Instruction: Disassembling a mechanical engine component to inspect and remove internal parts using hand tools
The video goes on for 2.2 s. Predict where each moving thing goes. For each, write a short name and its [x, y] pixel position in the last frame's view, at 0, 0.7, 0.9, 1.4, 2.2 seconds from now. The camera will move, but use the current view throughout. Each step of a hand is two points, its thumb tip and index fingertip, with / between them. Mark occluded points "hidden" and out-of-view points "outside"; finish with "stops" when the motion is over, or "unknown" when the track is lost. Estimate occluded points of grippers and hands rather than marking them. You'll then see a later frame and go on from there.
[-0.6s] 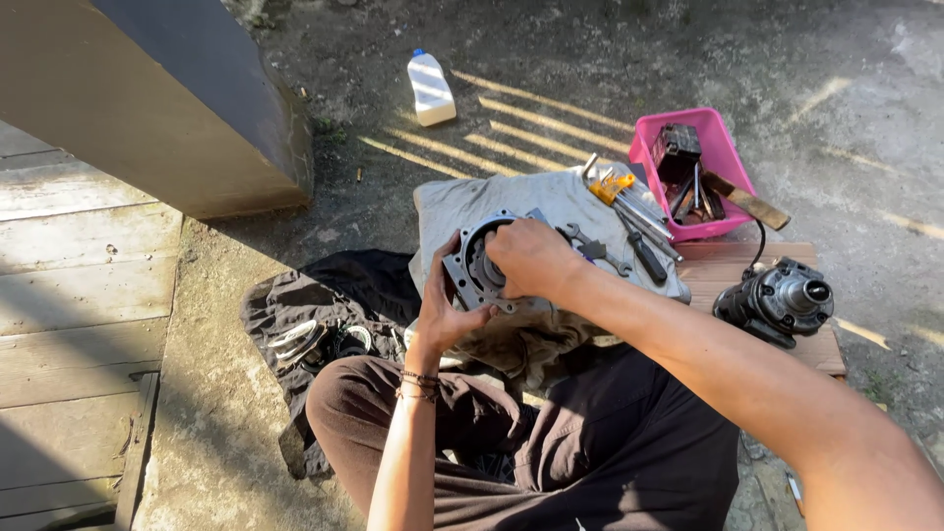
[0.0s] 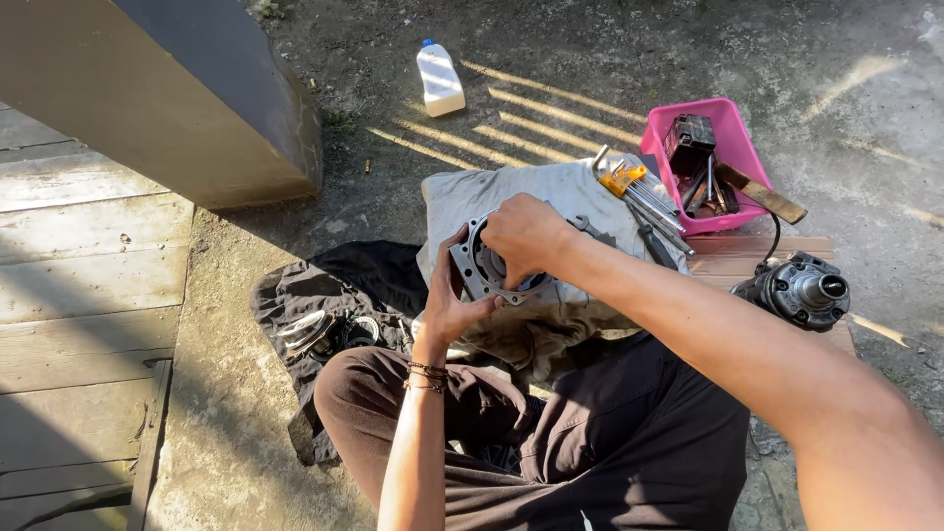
right hand: [507, 285]/[518, 247] [522, 277]/[516, 253] [516, 276]/[512, 247] [500, 284]/[513, 235] [520, 240]/[509, 229]

